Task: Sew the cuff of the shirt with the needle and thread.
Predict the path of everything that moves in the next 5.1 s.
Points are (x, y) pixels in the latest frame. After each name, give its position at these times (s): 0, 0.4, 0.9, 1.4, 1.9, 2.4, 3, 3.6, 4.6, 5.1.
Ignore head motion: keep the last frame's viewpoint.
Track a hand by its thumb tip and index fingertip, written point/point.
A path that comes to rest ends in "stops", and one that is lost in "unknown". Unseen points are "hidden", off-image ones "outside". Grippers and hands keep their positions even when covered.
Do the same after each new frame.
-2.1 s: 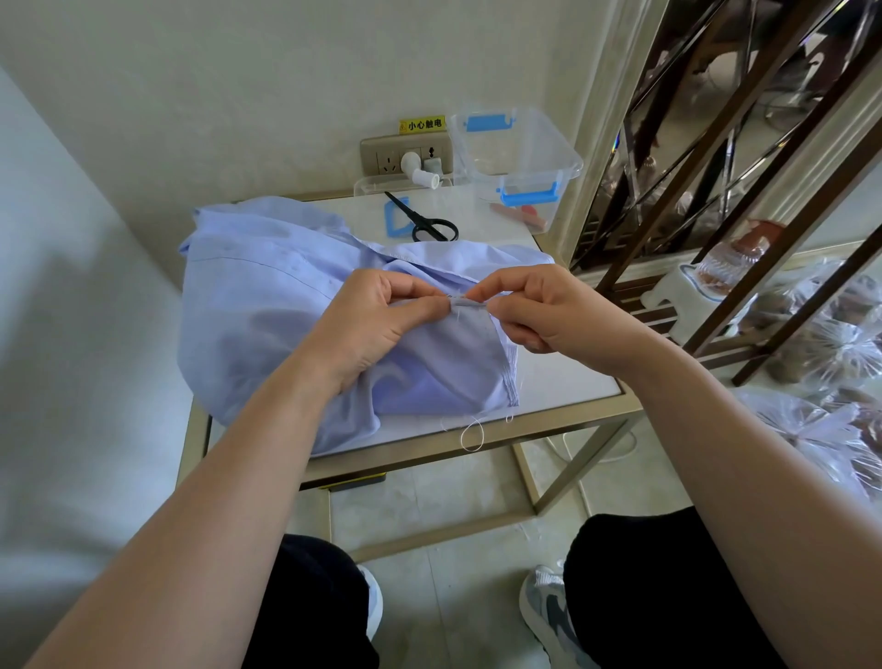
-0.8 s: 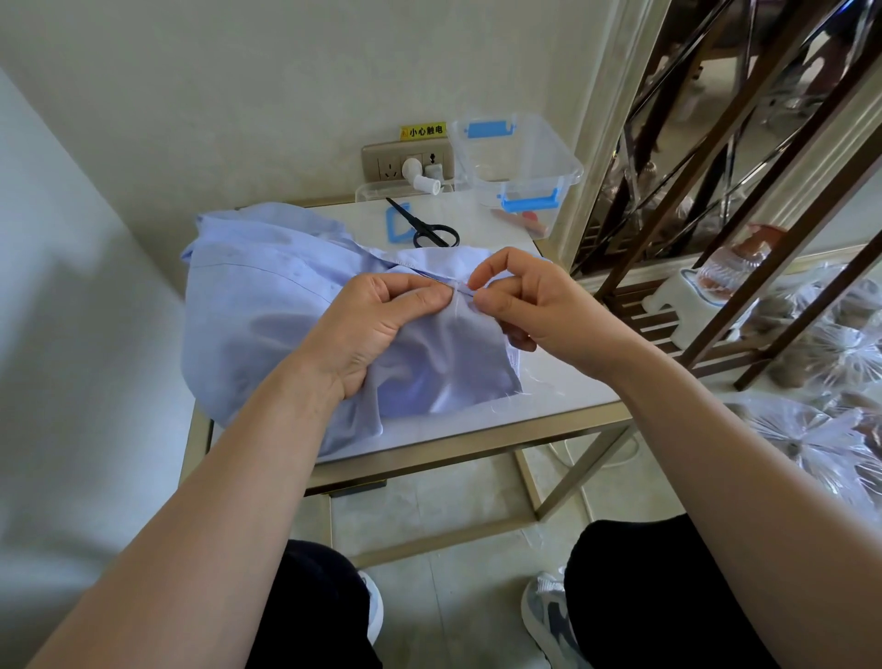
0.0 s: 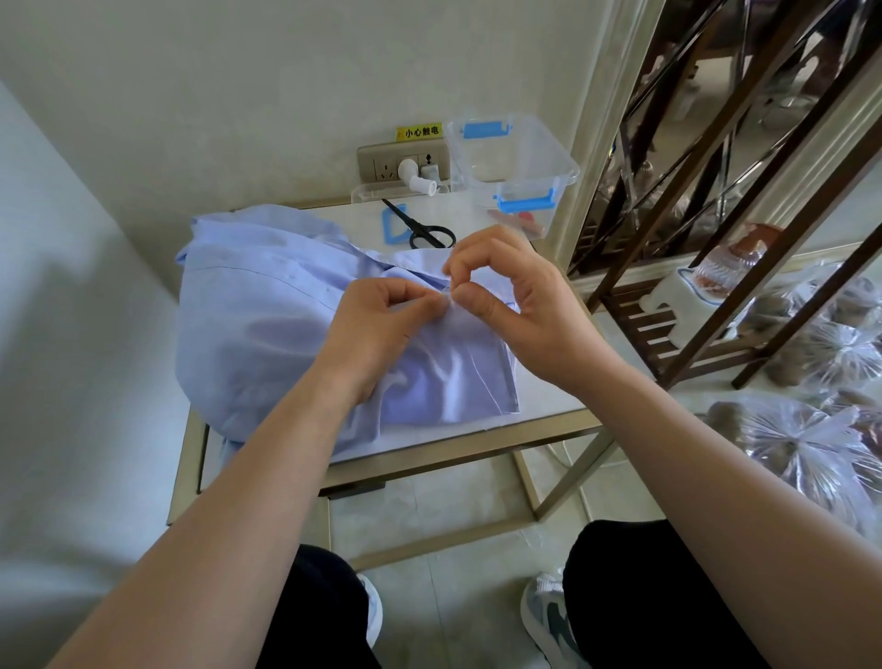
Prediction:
sewing needle with white thread: (451, 290) (467, 418) (463, 289) (460, 327) (461, 294) (452, 412) (445, 352) (485, 282) (461, 301) (460, 300)
left hand: (447, 298)/(450, 316) (421, 277)/(423, 286) (441, 283)/(444, 292) (431, 281)/(434, 290) (440, 290)/(447, 297) (426, 282)/(426, 298) (427, 283)/(427, 298) (449, 299)/(447, 304) (446, 300)/(452, 294) (447, 300)/(453, 295)
right hand: (454, 286)/(453, 290) (463, 420)/(469, 427) (442, 298)/(460, 300) (449, 336)/(456, 338) (453, 292)/(462, 299) (450, 417)/(455, 415) (433, 369)/(447, 373) (468, 294)/(473, 307) (489, 303)/(470, 306) (493, 300)/(464, 302)

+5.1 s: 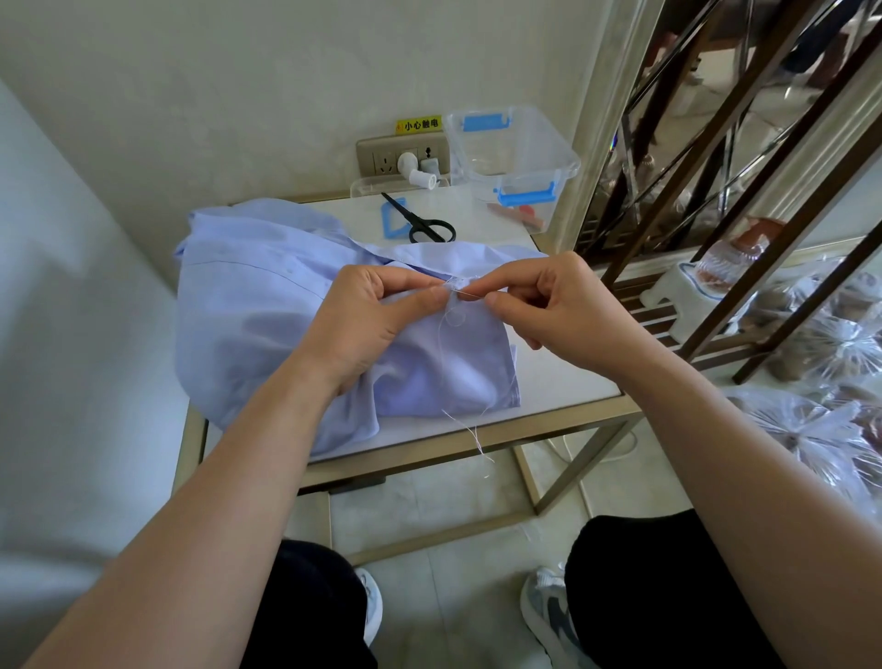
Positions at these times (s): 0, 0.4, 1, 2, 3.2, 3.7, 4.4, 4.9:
sewing needle with white thread: (460, 294) (460, 301) (467, 309) (468, 303) (452, 289) (491, 476) (466, 288) (462, 297)
left hand: (447, 294)/(452, 289) (450, 301)/(458, 296) (451, 309)/(451, 313) (446, 307)/(457, 317) (457, 288)/(466, 294) (419, 271)/(426, 282) (431, 279)/(439, 289) (425, 273)/(427, 290)
right hand: (493, 294)/(464, 296) (491, 302)/(464, 307) (496, 316)/(468, 314) (481, 308)/(474, 313) (457, 293)/(460, 288) (485, 471)/(487, 471) (437, 303)/(461, 302) (451, 302)/(470, 311)

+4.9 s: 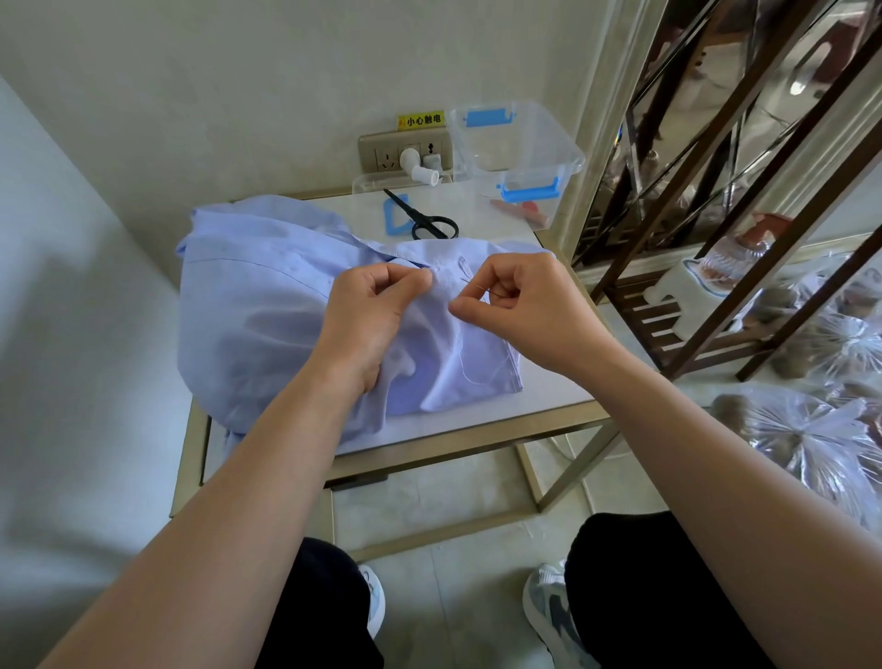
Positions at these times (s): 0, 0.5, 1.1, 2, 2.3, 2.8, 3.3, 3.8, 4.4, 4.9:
sewing needle with white thread: (466, 295) (460, 317) (454, 391) (510, 276) (514, 275) (511, 279) (509, 279) (495, 263) (468, 292) (470, 295)
left hand: (428, 271)/(430, 288) (428, 267)/(430, 287) (430, 270)/(435, 289) (436, 296)/(427, 316) (435, 290)/(431, 310) (427, 280)/(435, 305) (450, 284)/(457, 293) (452, 292)/(459, 294) stops
right hand: (455, 300)/(473, 309) (447, 326)/(462, 324) (451, 411)/(465, 406) (479, 286)/(488, 298) (483, 284)/(492, 296) (479, 289)/(491, 300) (478, 291)/(489, 302) (492, 273)/(490, 266) (494, 292)/(469, 297) (494, 294)/(472, 300)

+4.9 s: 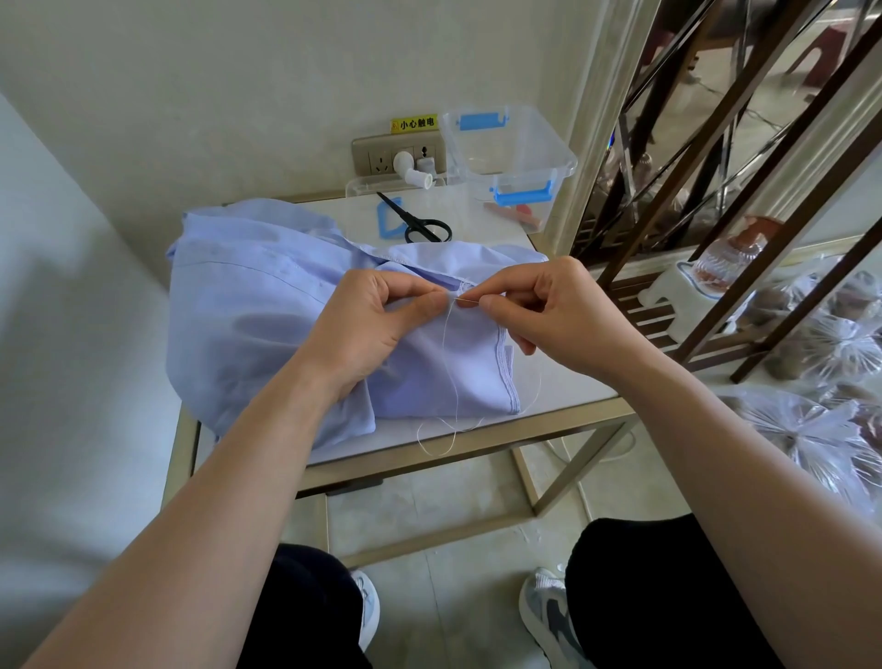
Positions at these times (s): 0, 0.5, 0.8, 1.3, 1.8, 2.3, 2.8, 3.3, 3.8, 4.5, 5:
sewing needle with white thread: (462, 298) (464, 306) (465, 311) (464, 306) (466, 303) (464, 306) (458, 298) (456, 296) (440, 376) (459, 296) (462, 304)
left hand: (446, 297)/(455, 295) (449, 310)/(455, 313) (444, 307)/(449, 313) (442, 304)/(442, 309) (444, 309)/(450, 315) (447, 316)/(457, 325) (453, 308)/(455, 310) (452, 303)/(457, 303) (421, 279)/(426, 289) (442, 290)/(446, 296) (437, 287)/(442, 296)
right hand: (486, 297)/(463, 303) (489, 316)/(464, 302) (486, 324)/(476, 327) (473, 313)/(472, 320) (478, 309)/(471, 318) (472, 314)/(474, 323) (473, 305)/(459, 297) (460, 303)/(461, 289) (443, 396)/(448, 394) (444, 302)/(458, 305) (440, 314)/(465, 312)

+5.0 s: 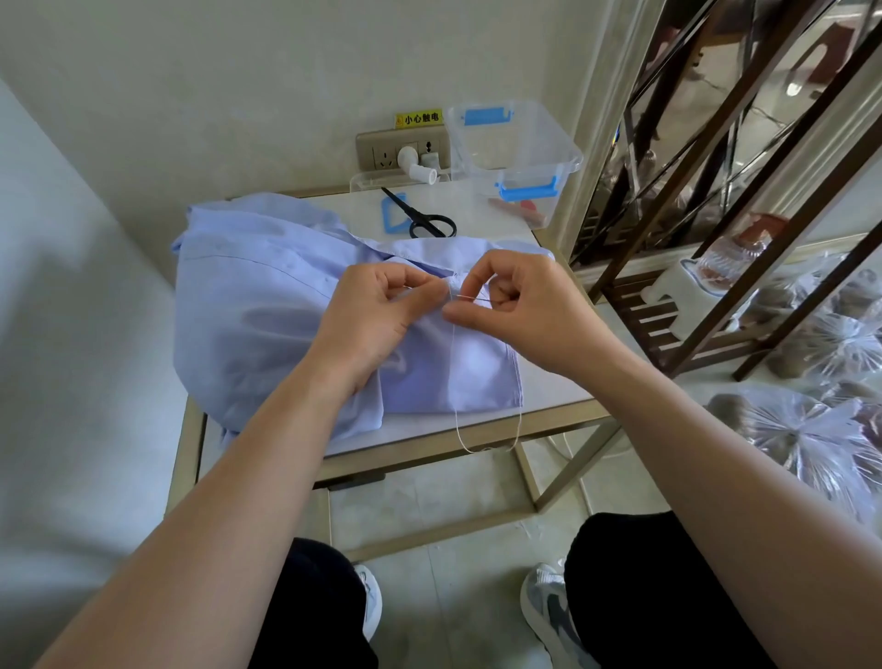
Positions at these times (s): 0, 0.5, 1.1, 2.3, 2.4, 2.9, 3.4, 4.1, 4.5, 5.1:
sewing needle with white thread: (469, 299) (464, 371) (481, 260) (480, 272) (475, 292) (467, 303) (469, 303) stops
left hand: (443, 282)/(447, 291) (437, 283)/(440, 294) (453, 291)/(458, 293) (452, 301)/(455, 298) (453, 301)/(456, 298) (455, 304)/(461, 297) (455, 305)/(463, 300) (452, 310)/(447, 314) (448, 313)/(448, 315) (456, 315)/(463, 318)
right hand: (446, 309)/(471, 307) (456, 389)/(466, 387) (495, 278)/(478, 257) (502, 284)/(489, 275) (499, 292)/(484, 294) (502, 303)/(472, 309) (503, 302)/(471, 309) (496, 321)/(485, 324) (489, 312)/(468, 315) (492, 307)/(475, 317)

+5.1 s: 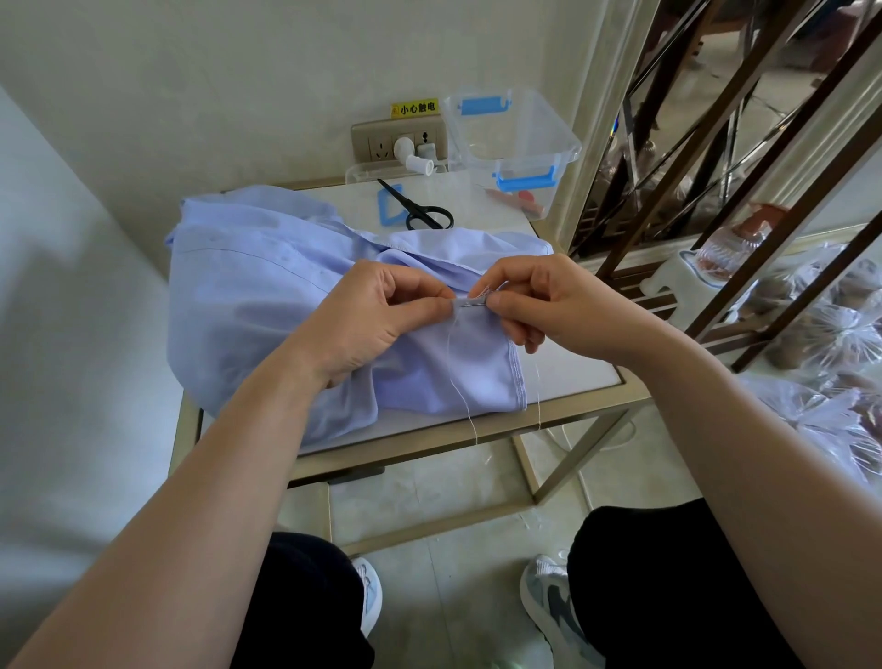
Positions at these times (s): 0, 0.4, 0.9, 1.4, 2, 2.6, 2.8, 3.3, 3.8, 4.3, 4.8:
sewing needle with white thread: (470, 299) (471, 292) (465, 289) (467, 287) (453, 290) (456, 367) (467, 284) (472, 287) (460, 320) (468, 287) (465, 287)
left hand: (453, 307)/(460, 310) (452, 302)/(459, 303) (454, 301)/(459, 302) (454, 300)/(462, 299) (465, 290)/(464, 299) (431, 275)/(433, 277) (439, 278)/(441, 280) (446, 284)/(453, 286) (437, 277)/(440, 288) (445, 279)/(452, 282) (440, 277)/(444, 284)
right hand: (489, 299)/(472, 309) (483, 295)/(475, 305) (489, 291)/(478, 286) (483, 289)/(474, 278) (452, 294)/(453, 290) (455, 377)/(458, 378) (450, 301)/(466, 292) (464, 290)/(471, 293) (452, 345)/(465, 346) (455, 292)/(471, 305) (450, 302)/(472, 306)

